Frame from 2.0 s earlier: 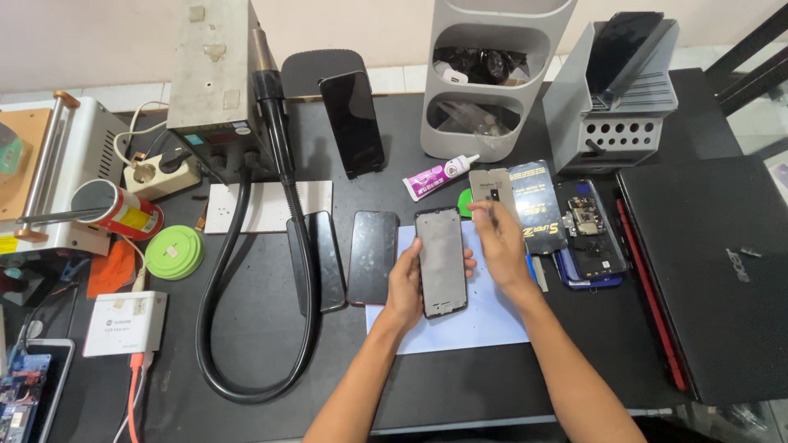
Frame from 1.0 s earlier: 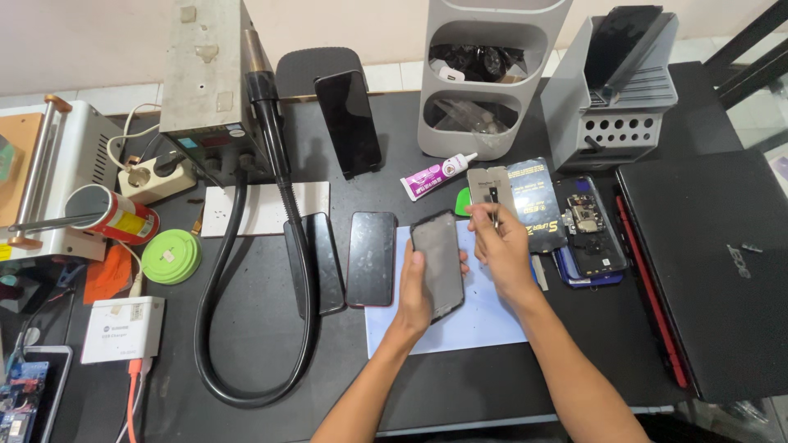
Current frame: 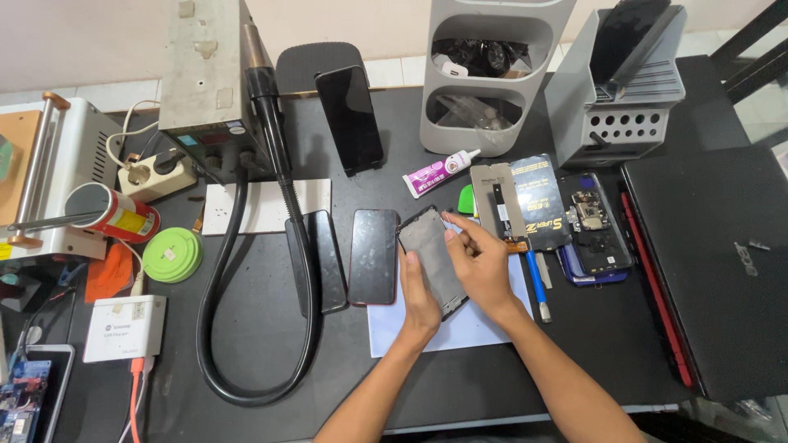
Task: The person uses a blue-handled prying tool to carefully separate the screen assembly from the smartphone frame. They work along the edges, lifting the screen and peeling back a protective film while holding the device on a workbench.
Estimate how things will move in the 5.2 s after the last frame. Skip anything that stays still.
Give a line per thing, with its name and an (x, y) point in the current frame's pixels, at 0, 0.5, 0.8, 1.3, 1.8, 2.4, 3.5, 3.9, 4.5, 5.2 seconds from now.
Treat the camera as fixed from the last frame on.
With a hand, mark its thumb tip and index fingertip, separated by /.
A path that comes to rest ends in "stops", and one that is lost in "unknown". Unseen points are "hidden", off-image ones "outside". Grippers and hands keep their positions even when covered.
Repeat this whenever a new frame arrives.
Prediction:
dark metal tweezers: (465, 241) (466, 237) (463, 242) (466, 234) (464, 233) (464, 233) (491, 212) (487, 219) stops
left hand: (410, 253)/(425, 225) (416, 250)/(423, 221) (408, 248)/(419, 222) (419, 247)/(422, 219) (423, 247)/(425, 217) (425, 249)/(424, 218) (429, 245)/(446, 232) stops
right hand: (448, 235)/(444, 215) (446, 230)/(444, 214) (447, 237)/(444, 220) (446, 227)/(444, 210) (448, 227)/(446, 212) (447, 227)/(445, 212) (480, 209)/(479, 209) (464, 217)/(465, 221) (472, 216)/(468, 218) (477, 215)/(471, 220)

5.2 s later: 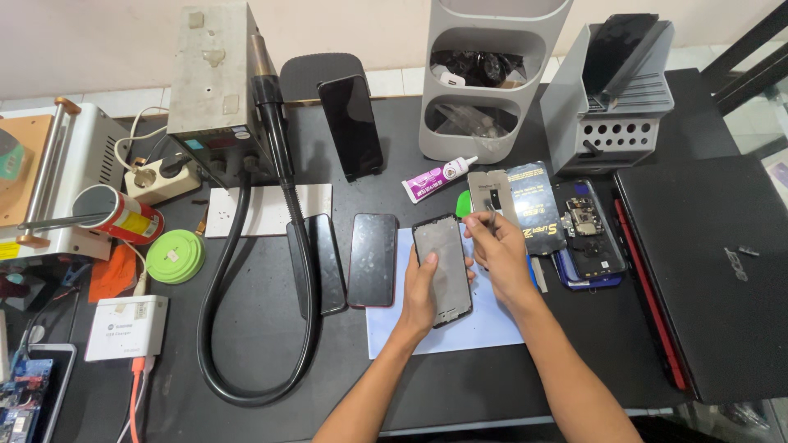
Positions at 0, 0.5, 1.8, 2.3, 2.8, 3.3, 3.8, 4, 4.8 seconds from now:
dark metal tweezers: (490, 226) (483, 230) (489, 228) (493, 228) (498, 221) (487, 227) (476, 241) stops
right hand: (474, 221)/(469, 226) (458, 233)/(457, 230) (464, 226)/(463, 229) (467, 226)/(469, 222) (481, 216)/(473, 209) (471, 222)/(469, 216) (457, 230)/(459, 219) (456, 231)/(458, 218) (457, 230)/(459, 225)

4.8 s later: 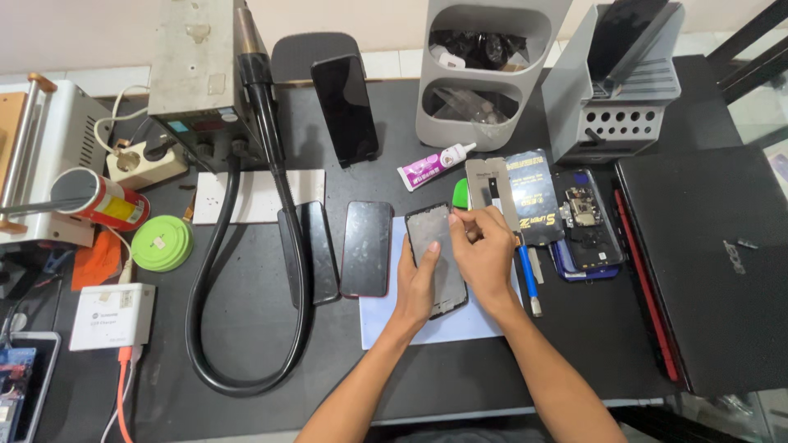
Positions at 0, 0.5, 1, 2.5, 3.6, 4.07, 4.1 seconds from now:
dark metal tweezers: (470, 229) (472, 243) (476, 239) (490, 228) (485, 219) (469, 243) (469, 244)
left hand: (435, 245)/(432, 223) (424, 241)/(423, 220) (429, 242)/(433, 224) (429, 240)/(441, 225) (407, 224)/(454, 227) (420, 233)/(451, 236) (421, 233)/(452, 237)
right hand: (453, 219)/(456, 214) (452, 239)/(457, 237) (457, 229)/(459, 225) (469, 222)/(468, 224) (475, 220)/(480, 186) (460, 229)/(459, 220) (460, 229)/(459, 220)

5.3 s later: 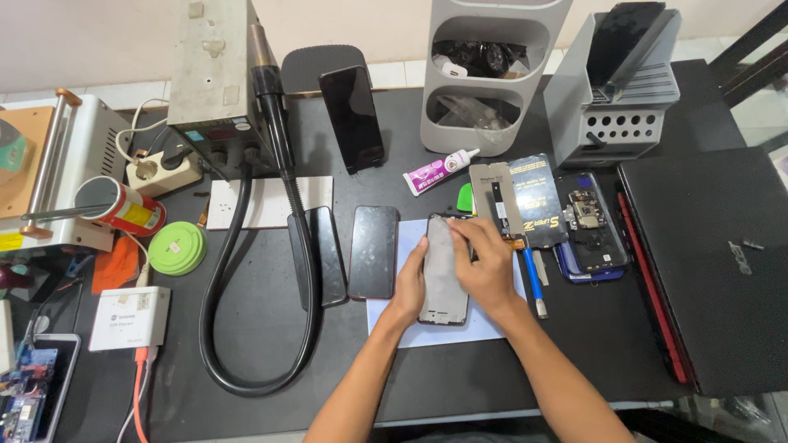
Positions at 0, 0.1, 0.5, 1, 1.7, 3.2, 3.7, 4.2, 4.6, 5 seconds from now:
smartphone frame with grey inner panel: (445, 269) (445, 269) (446, 269) (445, 269) (447, 272) (454, 287) (454, 284) (454, 286) (452, 285) (449, 273)
dark metal tweezers: (468, 245) (467, 245) (468, 246) (469, 248) (468, 246) (490, 227) (496, 223) (466, 229) (480, 237) (563, 205)
left hand: (422, 239)/(452, 234) (423, 239)/(452, 233) (424, 241)/(453, 235) (424, 241)/(454, 234) (427, 244)/(455, 232) (449, 249)/(481, 268) (447, 245)/(481, 263) (452, 247)/(480, 273) (448, 246)/(478, 269) (434, 236)/(476, 249)
right hand: (456, 233)/(453, 222) (455, 234)/(453, 222) (459, 234)/(457, 222) (459, 235)/(457, 224) (460, 236)/(457, 229) (476, 234)/(478, 236) (479, 223)/(476, 220) (482, 236)/(475, 225) (479, 229)/(476, 224) (545, 200)/(537, 217)

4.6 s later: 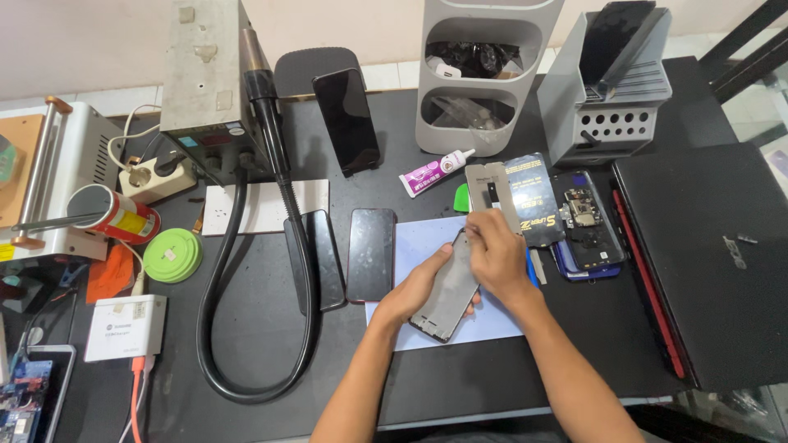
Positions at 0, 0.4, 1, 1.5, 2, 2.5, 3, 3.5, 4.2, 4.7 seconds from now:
smartphone frame with grey inner panel: (451, 285) (447, 274) (422, 249) (429, 251) (436, 260) (441, 268) stops
dark metal tweezers: (478, 237) (559, 204) (543, 252) (538, 261) stops
blue-handled prying tool: (532, 269) (532, 269) (532, 269) (531, 293) (469, 223) (492, 218) (503, 222) (500, 226) (488, 229) (476, 235)
left hand: (446, 246)/(475, 269) (431, 237)/(473, 249) (387, 229)/(439, 224) (396, 228)/(448, 226) (410, 229)/(458, 244) (419, 233)/(465, 250) (418, 233)/(465, 246) (425, 234)/(467, 251) (424, 236)/(468, 251) (413, 231)/(465, 252)
right hand: (476, 229)/(473, 224) (541, 199)/(534, 215) (542, 260)/(552, 250) (539, 310)/(553, 309) (451, 225)/(456, 216) (460, 220)/(468, 209) (474, 220)/(478, 209) (471, 223)/(472, 213) (465, 228)/(468, 214) (463, 237)/(466, 223)

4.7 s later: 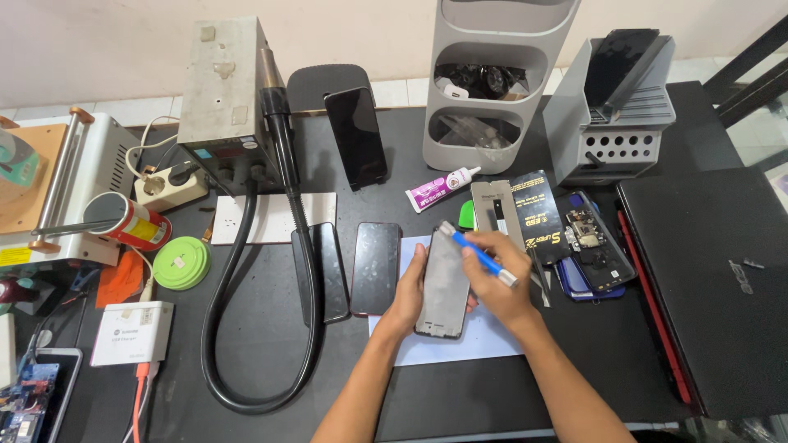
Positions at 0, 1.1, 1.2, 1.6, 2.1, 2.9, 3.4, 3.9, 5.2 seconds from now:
blue-handled prying tool: (479, 255) (480, 260) (486, 257) (496, 248) (480, 260) (490, 242) (495, 241) (493, 243) (468, 253)
left hand: (418, 246)/(469, 268) (413, 243)/(468, 265) (410, 243)/(465, 262) (419, 247)/(470, 264) (412, 242)/(467, 264) (433, 252)/(479, 279) (432, 253)/(478, 277) (435, 255)/(480, 278) (437, 261)/(454, 241)
right hand: (467, 253)/(470, 239) (469, 257)/(471, 247) (472, 253)/(476, 244) (483, 243)/(488, 235) (466, 252)/(472, 247) (465, 243)/(468, 239) (469, 247)/(471, 237) (469, 245)/(473, 239) (451, 252)/(449, 239)

